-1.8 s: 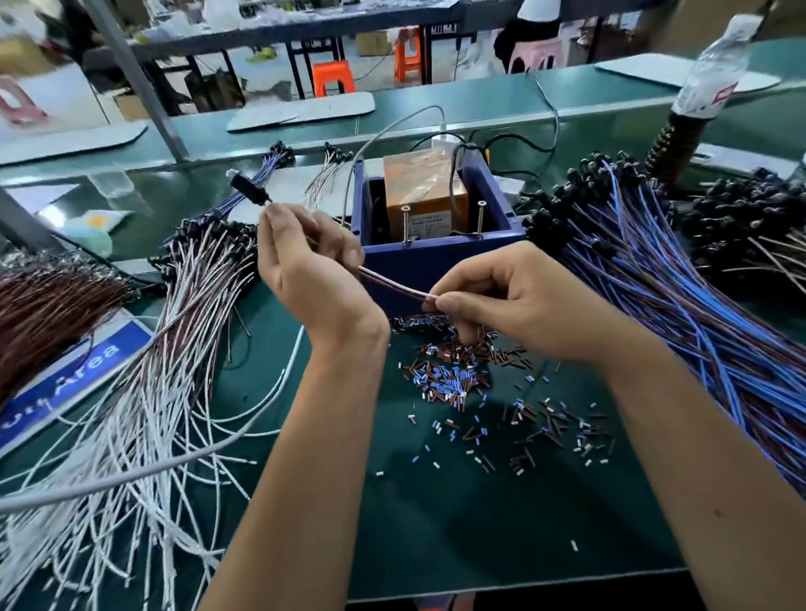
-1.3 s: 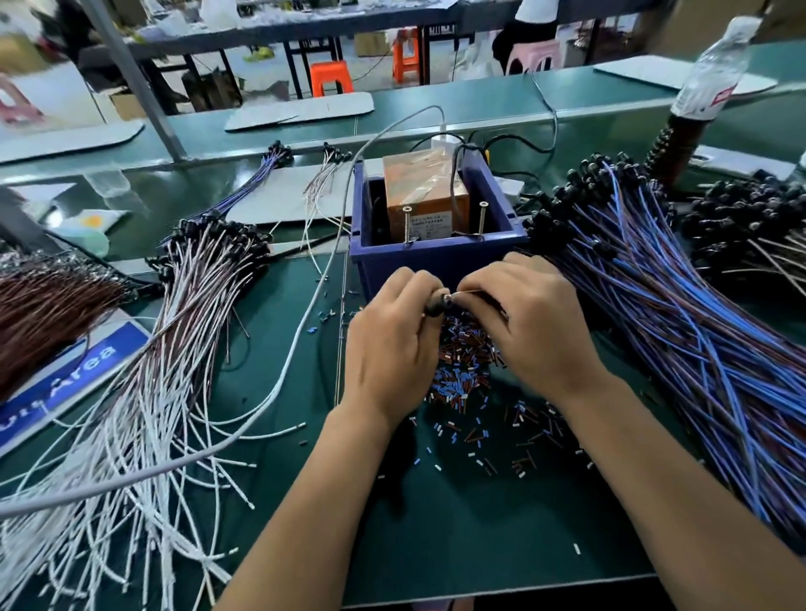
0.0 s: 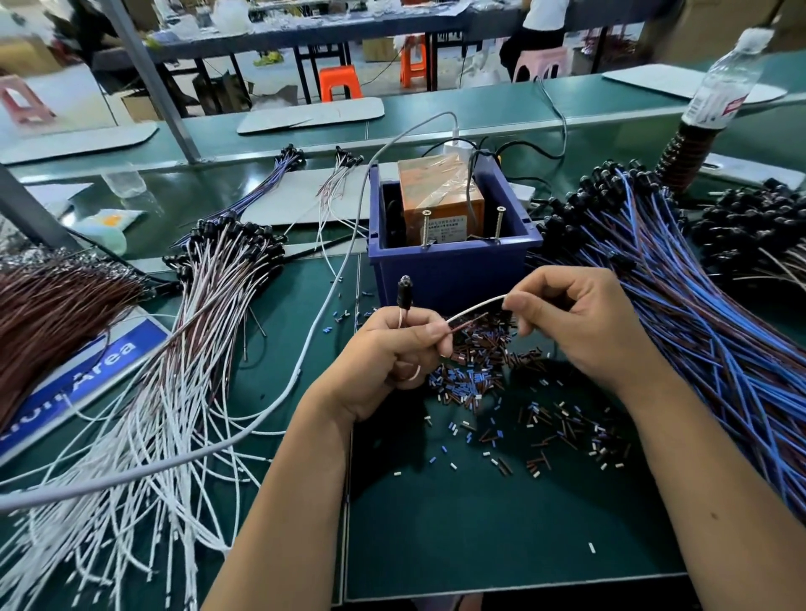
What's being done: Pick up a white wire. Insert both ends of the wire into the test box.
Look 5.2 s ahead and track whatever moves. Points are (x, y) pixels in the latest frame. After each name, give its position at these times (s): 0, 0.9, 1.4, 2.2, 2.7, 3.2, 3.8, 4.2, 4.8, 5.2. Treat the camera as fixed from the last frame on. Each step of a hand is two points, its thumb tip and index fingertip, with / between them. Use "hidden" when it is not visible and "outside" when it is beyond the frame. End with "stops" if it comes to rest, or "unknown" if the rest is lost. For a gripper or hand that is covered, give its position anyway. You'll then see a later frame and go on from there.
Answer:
white wire with small bulb: (471, 310) (496, 280) (463, 342) (466, 370) (470, 382) (474, 368) (483, 335) (473, 299) stops
left hand: (446, 326)/(447, 350) (434, 294)/(453, 316) (455, 305)/(478, 320) (450, 300)/(471, 322) (457, 306)/(473, 329) (444, 298)/(466, 316) (442, 283)/(464, 287) (394, 262)/(395, 268) (403, 264)/(412, 253) (404, 266)/(428, 267)
right hand: (505, 300)/(505, 311) (600, 270)/(559, 253) (476, 337)/(472, 374) (496, 299)/(490, 319) (499, 294)/(495, 299) (493, 289)/(482, 303) (519, 267)/(502, 276) (542, 233)/(531, 241) (531, 239)/(517, 226) (530, 237)/(514, 227)

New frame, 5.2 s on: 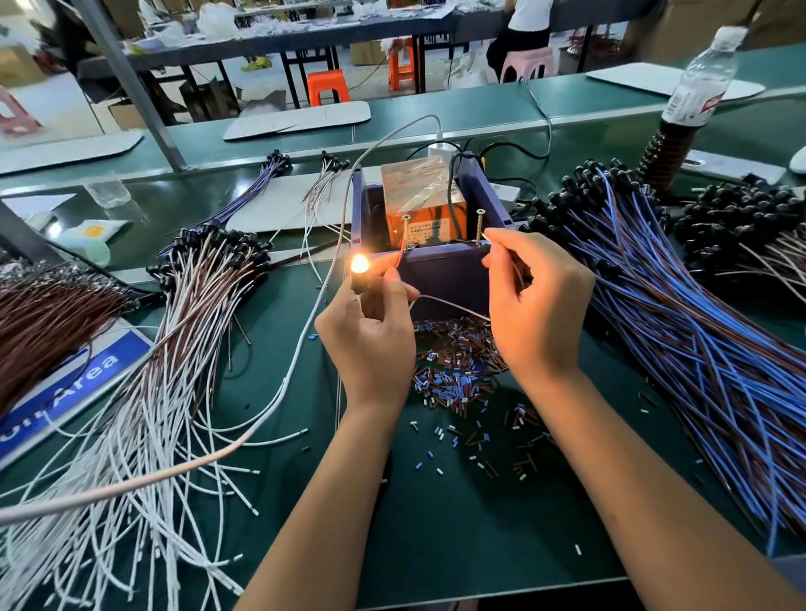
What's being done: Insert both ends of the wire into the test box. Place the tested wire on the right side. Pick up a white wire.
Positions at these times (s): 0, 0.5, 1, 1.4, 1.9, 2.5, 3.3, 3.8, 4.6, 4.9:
white wire with small bulb: (451, 304) (448, 298) (804, 250) outside outside outside hidden hidden hidden hidden
left hand: (386, 271)/(408, 272) (365, 271)/(371, 254) (718, 167)/(745, 162) outside outside outside (601, 297)/(598, 325) (228, 311)/(231, 304) (240, 280)/(239, 271) (252, 172)/(254, 183)
right hand: (510, 238)/(494, 229) (525, 241)/(508, 229) outside outside outside outside (629, 318)/(618, 317) (276, 366)/(274, 370) (265, 329)/(266, 316) (246, 284)/(244, 301)

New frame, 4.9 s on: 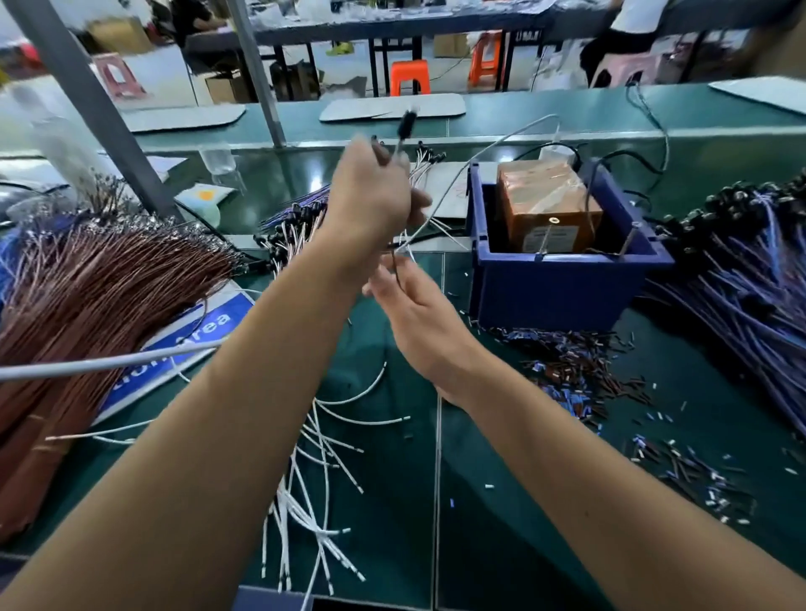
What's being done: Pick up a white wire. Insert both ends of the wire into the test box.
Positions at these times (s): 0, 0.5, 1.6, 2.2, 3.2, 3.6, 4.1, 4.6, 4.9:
white wire with small bulb: (394, 258) (550, 214) (591, 345) (600, 347) (635, 367) (553, 487) (523, 496) (531, 510) (560, 494)
left hand: (399, 157)/(397, 168) (441, 74)/(482, 104) (548, 347)/(558, 336) (553, 342)/(557, 344) (566, 317)/(571, 325) (593, 327)/(607, 334) (586, 318)/(610, 333) (593, 324)/(615, 345) (578, 302)/(593, 315)
right hand: (376, 267)/(365, 282) (599, 219)/(589, 261) (596, 318)/(593, 321) (618, 309)/(618, 322) outside/(765, 282) (586, 327)/(562, 359) (626, 298)/(595, 307) (650, 288)/(647, 301) (621, 304)/(590, 335)

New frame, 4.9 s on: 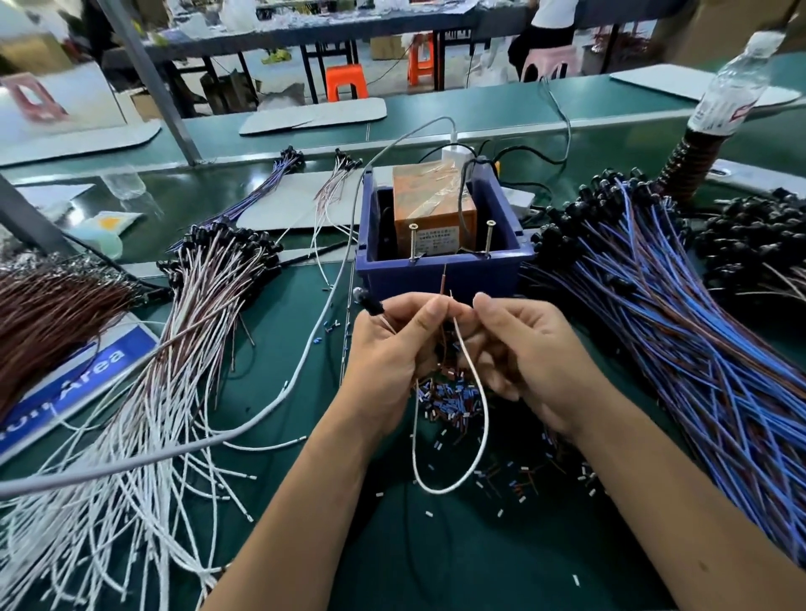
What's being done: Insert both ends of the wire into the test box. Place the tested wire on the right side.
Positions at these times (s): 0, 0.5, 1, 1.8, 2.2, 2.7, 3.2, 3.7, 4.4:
white wire with small bulb: (435, 491) (464, 448) (451, 414) (456, 420) (533, 434) outside outside outside hidden
left hand: (442, 301)/(462, 312) (423, 283)/(438, 282) (379, 271)/(377, 270) (391, 271)/(408, 281) (441, 242)/(465, 255) outside outside outside (472, 341)/(473, 361)
right hand: (480, 299)/(459, 332) (493, 297)/(491, 307) (525, 275)/(521, 249) (524, 273)/(512, 248) (635, 274)/(614, 253) outside outside outside (469, 383)/(502, 389)

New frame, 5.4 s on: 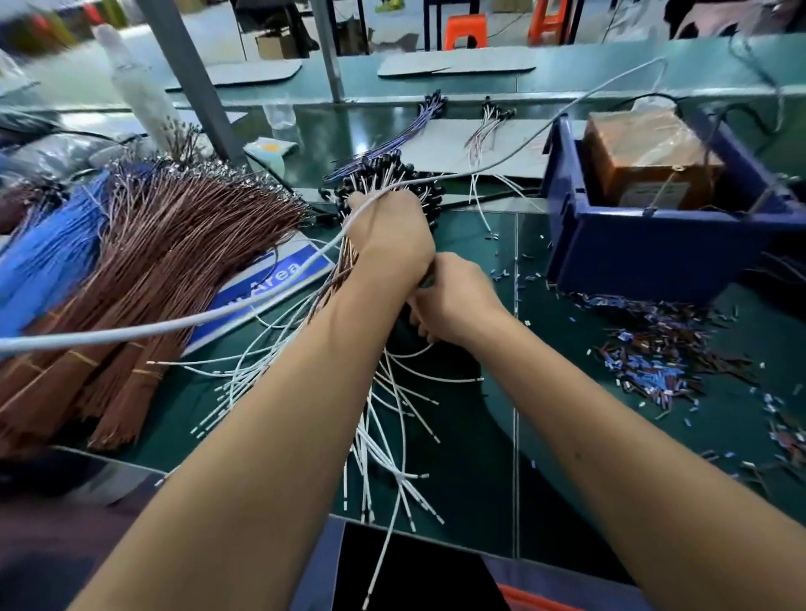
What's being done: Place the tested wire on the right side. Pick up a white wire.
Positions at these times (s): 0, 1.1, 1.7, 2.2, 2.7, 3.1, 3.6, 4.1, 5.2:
white wire with small bulb: hidden (724, 230) (723, 295) (692, 310) (715, 328) (706, 304) (779, 268) (786, 258) (768, 325)
left hand: (401, 239)/(408, 232) (707, 156)/(679, 199) (659, 302)/(663, 311) (664, 305)/(664, 317) (671, 312)/(659, 324) (658, 292)/(649, 311) (652, 256)/(673, 264) (671, 270)/(688, 283) (693, 287)/(718, 296)
right hand: (419, 286)/(415, 308) (764, 225)/(757, 225) (709, 293)/(711, 291) (697, 320)/(705, 323) (692, 340)/(701, 342) (743, 333)/(724, 309) outside outside (752, 287)/(725, 309)

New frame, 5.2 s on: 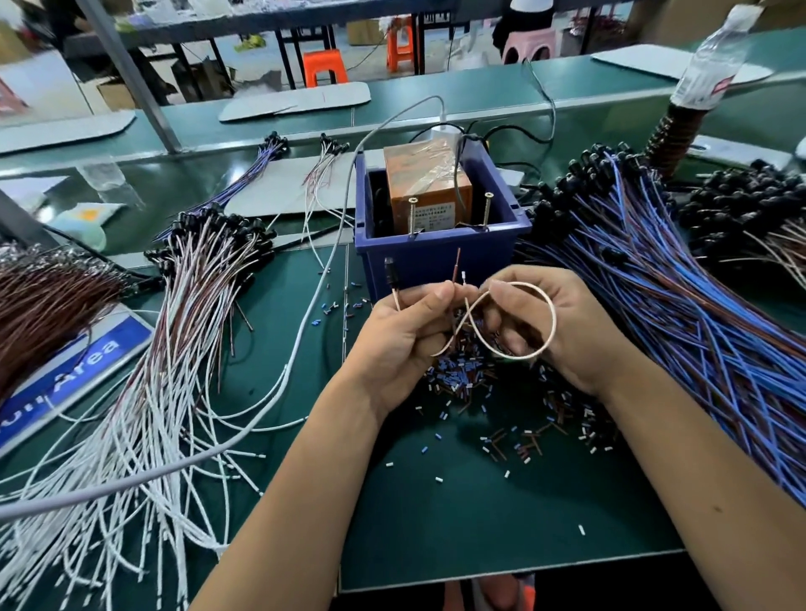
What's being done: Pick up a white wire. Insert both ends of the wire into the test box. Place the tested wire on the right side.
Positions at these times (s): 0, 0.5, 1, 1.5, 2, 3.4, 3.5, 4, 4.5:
white wire with small bulb: (510, 315) (516, 338) (507, 333) (464, 299) (449, 296) outside outside outside hidden
left hand: (454, 294)/(473, 298) (466, 314)/(482, 323) (452, 296)/(467, 302) (402, 260)/(406, 257) (392, 250)/(403, 244) outside outside outside outside
right hand: (491, 286)/(483, 307) (485, 300)/(480, 306) (463, 324)/(463, 332) (516, 245)/(509, 240) (513, 229)/(502, 218) outside outside outside outside

